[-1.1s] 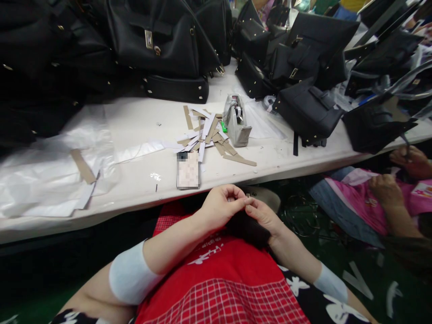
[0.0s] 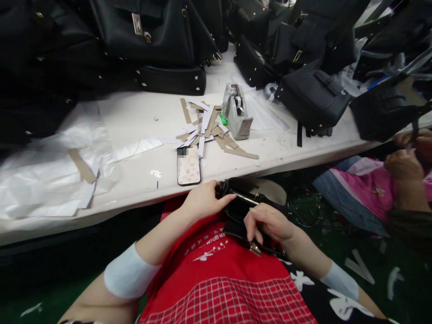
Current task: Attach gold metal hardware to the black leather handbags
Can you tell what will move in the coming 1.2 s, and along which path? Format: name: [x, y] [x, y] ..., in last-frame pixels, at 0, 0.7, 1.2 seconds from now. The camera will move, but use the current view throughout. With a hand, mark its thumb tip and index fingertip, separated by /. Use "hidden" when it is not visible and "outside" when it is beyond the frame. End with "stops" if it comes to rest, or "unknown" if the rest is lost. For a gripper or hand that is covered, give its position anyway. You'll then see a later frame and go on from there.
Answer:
black leather handbag with gold clasp: [248, 214] [266, 223] [261, 217]
left hand: [232, 193]/[219, 186] [246, 197]/[245, 199] [240, 193]/[240, 195]
right hand: [251, 206]/[248, 238] [246, 207]/[248, 204] [254, 200]/[256, 207]

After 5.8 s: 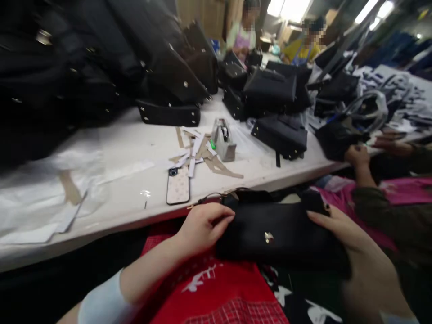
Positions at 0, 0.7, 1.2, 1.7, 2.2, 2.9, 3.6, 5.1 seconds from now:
black leather handbag with gold clasp: [277, 232] [277, 240] [270, 243] [264, 246] [259, 240] [261, 241] [252, 240] [252, 239]
left hand: [232, 222]/[235, 223] [253, 249]/[247, 248] unknown
right hand: [302, 209]/[296, 211] [291, 229]/[293, 236] unknown

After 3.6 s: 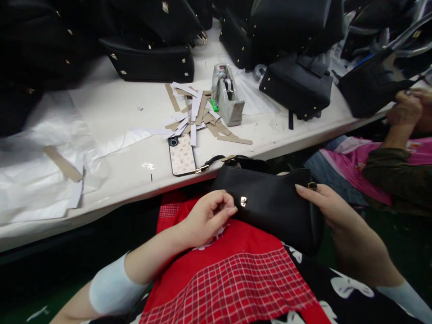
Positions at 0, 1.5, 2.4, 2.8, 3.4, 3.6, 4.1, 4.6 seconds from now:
left hand: [234, 207]/[230, 214] [235, 203]/[231, 209] [240, 192]/[238, 195] [227, 178]/[223, 180] [238, 206]/[243, 202] [239, 207]/[239, 205] [226, 181]/[230, 183] [207, 186]/[203, 197]

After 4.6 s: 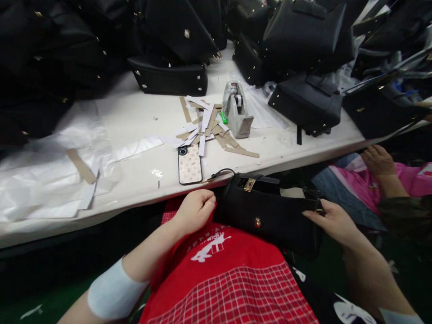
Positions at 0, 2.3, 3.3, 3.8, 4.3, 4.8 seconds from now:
black leather handbag with gold clasp: hidden [289, 225] [263, 216] [245, 203] [241, 200] [242, 198]
left hand: [213, 199]/[208, 210] [255, 217]/[242, 230] [272, 215]/[251, 219] [231, 189]/[232, 195] [233, 184]/[234, 183] [231, 184]/[232, 187]

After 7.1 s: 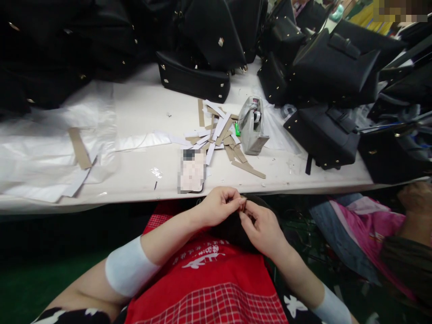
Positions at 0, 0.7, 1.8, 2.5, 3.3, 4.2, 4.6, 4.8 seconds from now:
black leather handbag with gold clasp: [236, 227] [244, 229] [249, 226] stops
left hand: [248, 200]/[240, 210] [247, 202]/[242, 206] [243, 216]/[239, 219] [242, 212]/[238, 215] [243, 211]/[239, 215] [241, 210]/[239, 211] [246, 211]/[247, 200] [249, 213]/[249, 197]
right hand: [243, 211]/[241, 216] [247, 212]/[245, 221] [251, 212]/[254, 215] [251, 211]/[255, 216] [253, 207]/[255, 212] [249, 211]/[251, 217] stops

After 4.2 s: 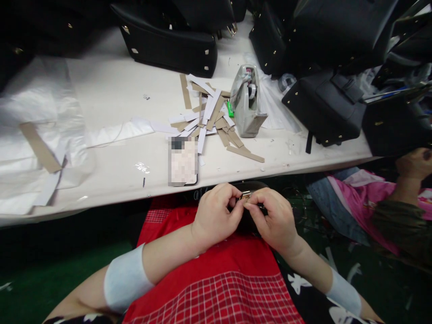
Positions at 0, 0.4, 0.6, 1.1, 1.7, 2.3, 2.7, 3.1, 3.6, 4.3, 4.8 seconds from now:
black leather handbag with gold clasp: [246, 214] [247, 215] [247, 216] [251, 217] [254, 214] [254, 215] [253, 214] [250, 210] [245, 220] [253, 222] [264, 236]
left hand: [240, 200]/[238, 202] [246, 201]/[246, 188] [249, 202]/[248, 185] [259, 194]/[251, 191] [257, 185]/[251, 190] [256, 185]/[253, 193] [252, 181]/[250, 194] [236, 179]/[244, 184] [204, 200]/[208, 207] [226, 203]/[217, 210] [233, 211]/[226, 220]
right hand: [249, 202]/[252, 209] [250, 201]/[251, 208] [251, 200]/[252, 207] [261, 194]/[263, 201] [271, 190]/[269, 185] [267, 185]/[266, 187] [272, 180]/[269, 183] [258, 181]/[256, 191] [272, 240]/[265, 247] [236, 233]/[239, 238] [240, 218]/[244, 222]

